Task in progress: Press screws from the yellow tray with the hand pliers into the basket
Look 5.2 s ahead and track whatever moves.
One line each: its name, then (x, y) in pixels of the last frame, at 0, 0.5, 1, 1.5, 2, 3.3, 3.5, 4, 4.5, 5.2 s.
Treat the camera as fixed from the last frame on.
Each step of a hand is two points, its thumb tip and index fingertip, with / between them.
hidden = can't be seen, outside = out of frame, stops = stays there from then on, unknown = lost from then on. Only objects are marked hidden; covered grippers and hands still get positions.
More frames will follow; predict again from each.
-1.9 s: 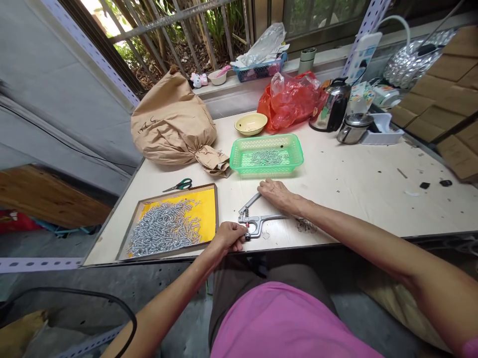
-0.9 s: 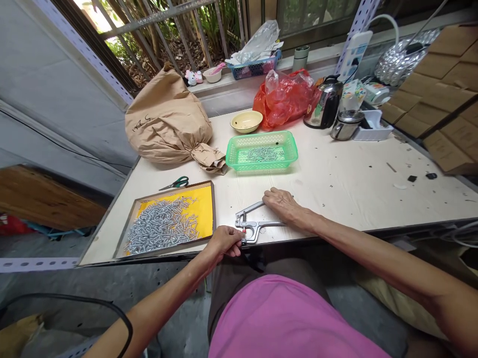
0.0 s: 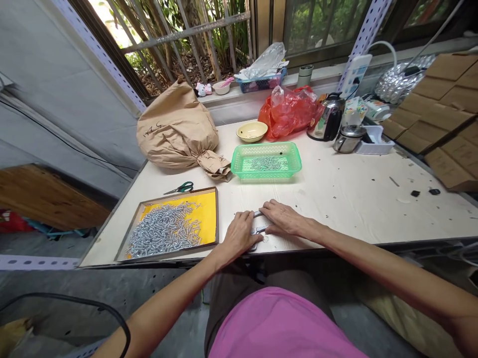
small silver screw: hidden hidden hidden hidden hidden (208, 214) (187, 216) (237, 235) (244, 241) (246, 243)
left hand: (259, 237)/(257, 216) (260, 224)/(257, 225) (280, 239)/(277, 223) (285, 277)/(287, 267) (189, 221)/(193, 220) (206, 213)/(207, 213) (189, 214)/(190, 215) (238, 233)/(236, 238) (247, 238)/(243, 246) (251, 243)/(243, 250)
right hand: (267, 231)/(263, 217) (264, 223)/(267, 220) (265, 206)/(265, 207) (246, 241)/(247, 243) (247, 188)/(247, 186) (210, 214)/(211, 222) (203, 218)/(202, 221) (252, 216)/(245, 214) (278, 229)/(273, 227) (268, 239)/(254, 208)

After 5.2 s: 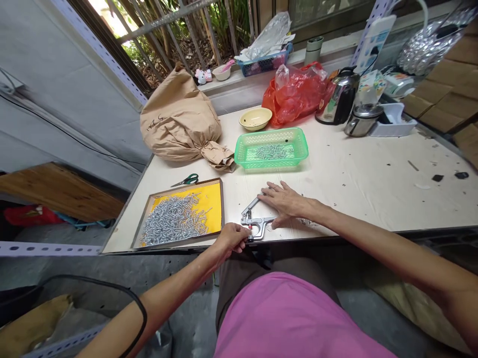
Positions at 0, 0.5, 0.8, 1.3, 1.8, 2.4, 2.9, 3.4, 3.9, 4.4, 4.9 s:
silver hand press pliers: (260, 220) (260, 219) (260, 220) (268, 217) (268, 214) (257, 216) (253, 220) (253, 220) (256, 219) stops
small silver screw: hidden hidden hidden hidden hidden hidden hidden hidden (235, 222) (247, 228) (248, 228)
left hand: (255, 231)/(248, 239) (256, 231)/(247, 238) (251, 227)/(247, 234) (268, 225)/(267, 205) (268, 220)/(263, 216) (287, 233)/(284, 219) (290, 275)/(288, 262) (208, 214)/(209, 217) (234, 221)/(233, 223) (248, 223)/(245, 231) (250, 224)/(247, 232)
right hand: (272, 227)/(258, 198) (270, 225)/(265, 204) (270, 224)/(268, 208) (279, 227)/(275, 206) (273, 218)/(275, 215) (270, 195)/(271, 195) (249, 233)/(249, 235) (249, 165)/(247, 162) (270, 220)/(268, 219) (272, 218)/(274, 222) (272, 218)/(274, 222)

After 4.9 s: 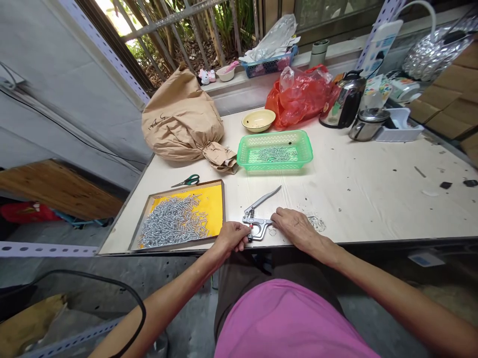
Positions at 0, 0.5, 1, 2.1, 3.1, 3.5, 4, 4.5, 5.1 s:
small silver screw: (250, 232) (250, 233) (250, 235) hidden hidden hidden hidden (247, 164) hidden
left hand: (252, 228)/(249, 236) (253, 231)/(249, 240) (254, 233)/(249, 241) (267, 229)/(268, 211) (271, 220)/(266, 208) (297, 238)/(287, 218) (303, 293)/(297, 275) (196, 222)/(199, 220) (198, 218)/(200, 222)
right hand: (275, 222)/(277, 226) (275, 223)/(276, 225) (275, 229)/(266, 195) (276, 230)/(273, 214) (274, 210)/(270, 206) (268, 194)/(270, 196) (255, 234)/(256, 237) (246, 168)/(247, 167) (272, 216)/(266, 214)

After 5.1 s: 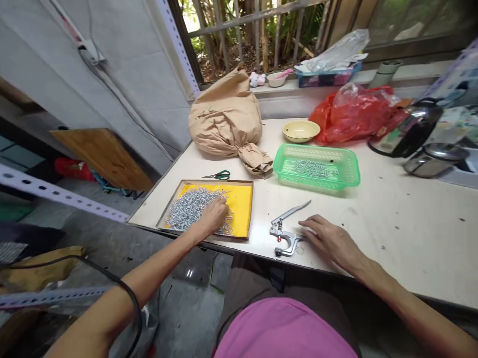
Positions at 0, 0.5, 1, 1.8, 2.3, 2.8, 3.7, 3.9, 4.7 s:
silver hand press pliers: (290, 234) (294, 232) (296, 231) (300, 232) (295, 232) (297, 232) (307, 229) (307, 227) (287, 237)
small silver screw: hidden (267, 229) (280, 241) (279, 241) (280, 243) (279, 242) hidden hidden hidden
left hand: (225, 211)/(225, 215) (264, 226)/(264, 230) (283, 238)/(278, 244) (284, 239)/(276, 247) (282, 241)/(276, 247) (282, 238)/(276, 247) (303, 234)/(300, 225) (302, 230)/(298, 226) (319, 274)/(322, 266)
right hand: (306, 230)/(298, 226) (303, 236)/(302, 237) (307, 235)/(305, 237) (306, 236)/(301, 216) (302, 241)/(296, 207) (304, 239)/(304, 220) (311, 233)/(311, 229) (308, 229)/(309, 228) (281, 229)/(278, 231)

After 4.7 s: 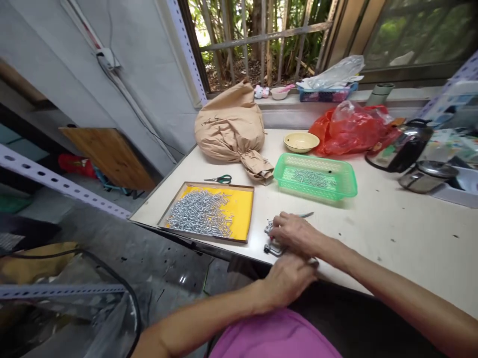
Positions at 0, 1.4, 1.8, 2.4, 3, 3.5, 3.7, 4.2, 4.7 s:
silver hand press pliers: (284, 242) (284, 235) (285, 233) (286, 234) (284, 233) (285, 233) (285, 234) (293, 233) (297, 228)
left hand: (313, 279)/(317, 272) (270, 234)/(269, 238) (272, 235)/(270, 239) (271, 237)/(271, 242) (271, 238)/(272, 243) (276, 236)/(271, 243) (271, 235)/(268, 243) (296, 241)/(298, 221) (301, 230)/(294, 229)
right hand: (278, 234)/(275, 236) (301, 242)/(301, 245) (304, 241)/(302, 245) (303, 242)/(302, 244) (298, 247)/(295, 210) (297, 241)/(298, 221) (300, 244)/(299, 222) (301, 244)/(298, 223) (300, 228)/(304, 230)

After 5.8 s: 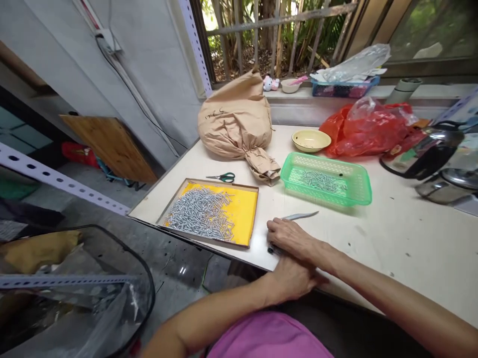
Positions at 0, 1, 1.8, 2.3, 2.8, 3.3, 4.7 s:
silver hand press pliers: (288, 237) (288, 238) (294, 236) (298, 237) (298, 237) (298, 237) (305, 237)
left hand: (327, 279)/(325, 251) (230, 191)/(230, 197) (262, 235)/(264, 237) (267, 241)/(268, 247) (290, 242)/(282, 248) (289, 246)/(280, 250) (303, 243)/(306, 224)
right hand: (274, 241)/(275, 245) (317, 221)/(310, 214) (314, 243)/(310, 246) (322, 245)/(315, 247) (323, 247)/(314, 246) (323, 247)/(314, 247) (314, 249)/(312, 229)

